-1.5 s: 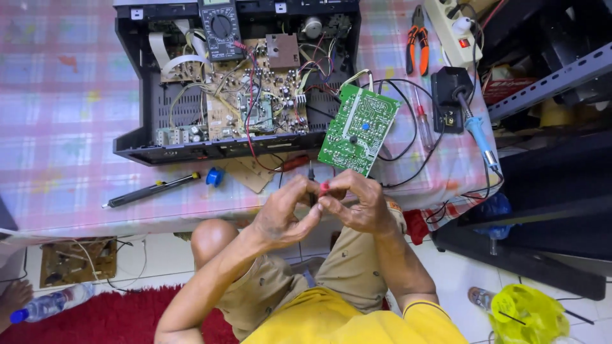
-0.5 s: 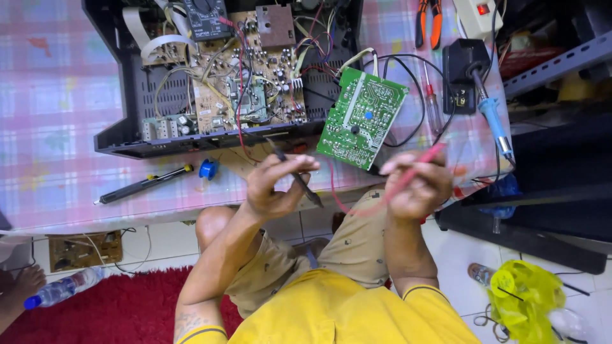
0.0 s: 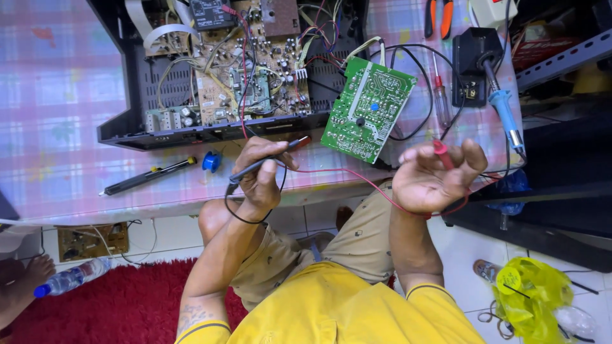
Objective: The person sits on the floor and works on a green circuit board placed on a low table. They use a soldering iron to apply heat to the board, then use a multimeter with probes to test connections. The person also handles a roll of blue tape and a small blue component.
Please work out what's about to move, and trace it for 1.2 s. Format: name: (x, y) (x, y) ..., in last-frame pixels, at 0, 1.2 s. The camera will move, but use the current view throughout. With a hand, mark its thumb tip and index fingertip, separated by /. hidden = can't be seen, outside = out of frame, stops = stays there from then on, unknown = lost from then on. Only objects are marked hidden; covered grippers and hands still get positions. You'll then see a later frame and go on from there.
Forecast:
red multimeter probe: (444, 156) (333, 175)
black multimeter probe: (262, 163) (284, 184)
left hand: (272, 164)/(286, 146) (306, 176)/(309, 179)
right hand: (467, 173)/(468, 147) (410, 168)/(412, 166)

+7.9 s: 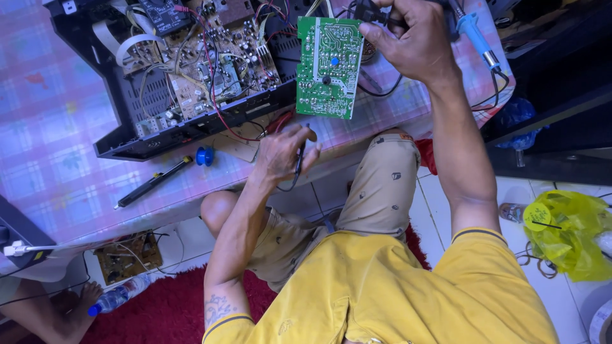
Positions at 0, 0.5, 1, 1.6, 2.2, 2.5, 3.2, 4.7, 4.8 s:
black multimeter probe: (299, 158) (292, 139) (289, 134) (289, 129) (287, 127) (286, 129) (287, 129) (306, 154) (307, 157)
black power plug: (371, 12) (373, 15) (373, 12) (375, 14) (372, 6) (372, 9) (372, 15) (364, 92) (364, 92)
left hand: (319, 145)/(311, 143) (310, 118)/(301, 119) (313, 111)/(302, 117) (311, 111)/(300, 119) (310, 112)/(301, 118) (308, 113)/(299, 118) (308, 113)/(298, 114) (307, 153)/(315, 142) (307, 153)/(317, 143)
right hand: (362, 28)/(375, 13) (361, 22)/outside (359, 18)/outside (361, 22)/outside (358, 20)/(363, 19) (360, 23)/(364, 21) (367, 32)/(375, 15) (399, 80)/(404, 72) (401, 85)/(404, 79)

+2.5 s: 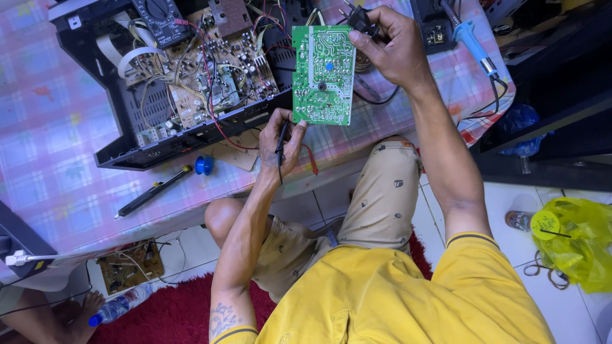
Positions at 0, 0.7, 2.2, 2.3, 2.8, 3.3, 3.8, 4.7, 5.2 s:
black multimeter probe: (281, 139) (282, 139) (302, 163) (302, 167) (291, 165) (287, 158) (312, 170) hidden hidden
black power plug: (361, 21) (361, 26) (357, 101) stops
blue solder spool: (204, 165) (204, 165) (204, 165) (204, 165) (204, 165) (204, 165) (227, 173) (281, 190) (319, 167)
left hand: (303, 123)/(294, 128) (303, 123)/(293, 124) (303, 163)/(311, 151) (303, 163)/(312, 153) (299, 155)/(303, 138) (263, 168)/(274, 132) (238, 177)/(222, 156) (284, 202)/(284, 178) (317, 172)/(324, 156)
right hand: (352, 35)/(355, 32) (358, 43)/(366, 26) (395, 89)/(399, 82) (396, 94)/(399, 88) (307, 195)/(300, 178) (299, 178)/(294, 148) (315, 176)/(310, 148) (303, 191)/(297, 152) (335, 168)/(331, 157)

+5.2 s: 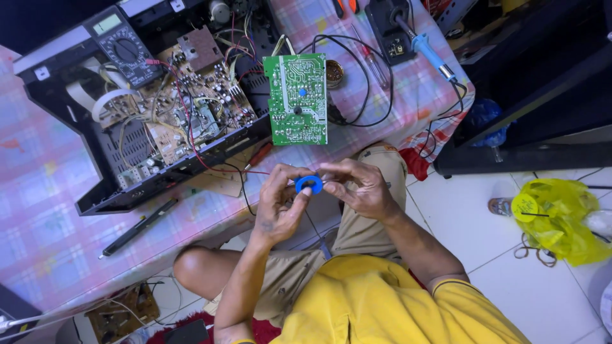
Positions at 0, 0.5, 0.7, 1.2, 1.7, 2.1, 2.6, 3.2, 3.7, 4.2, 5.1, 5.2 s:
blue solder spool: (308, 184) (322, 183) (327, 173) (313, 174) (296, 147) (290, 143) (291, 141) (291, 156) (289, 158) (281, 157) (290, 154) (296, 159)
blue-handled soldering iron: (427, 51) (427, 51) (427, 51) (427, 51) (427, 51) (430, 46) (479, 87) (427, 129) (416, 139) (395, 139) (408, 129) (413, 134)
left hand: (307, 189)/(311, 173) (337, 193)/(327, 171) (341, 187)/(327, 161) (328, 189)/(313, 163) (311, 158)/(286, 135) (304, 153)/(281, 133) (308, 151)/(284, 131) (305, 163)/(283, 141) (303, 165)/(282, 145) (295, 162)/(273, 143) (307, 160)/(285, 141) (312, 165)/(290, 145)
right hand: (324, 183)/(318, 174) (337, 175)/(337, 174) (343, 165)/(342, 167) (335, 160)/(333, 159) (423, 81)/(429, 77) (441, 54)/(436, 50) (507, 106)/(495, 84) (437, 129)/(438, 121) (422, 139)/(423, 132) (402, 138)/(404, 129) (413, 131)/(411, 121) (419, 134)/(417, 125)

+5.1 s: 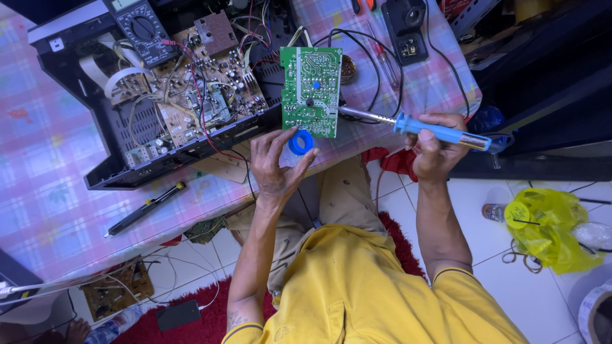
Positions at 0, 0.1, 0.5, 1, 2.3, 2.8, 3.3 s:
blue solder spool: (300, 142) (305, 147) (310, 160) (305, 153) (306, 127) (306, 131) (311, 136)
blue-handled soldering iron: (418, 127) (422, 132) (425, 144) (423, 142) (426, 127) stops
left hand: (316, 149)/(296, 129) (320, 155)/(301, 134) (322, 166)/(305, 147) (319, 160)/(299, 140) (322, 135)/(300, 114) (320, 137)/(299, 116) (327, 144)/(304, 124)
right hand: (423, 129)/(421, 119) (428, 133)/(426, 123) (429, 146)/(428, 137) (426, 146)/(425, 138) (431, 130)/(429, 115) (423, 129)/(430, 118) (421, 133)/(429, 119)

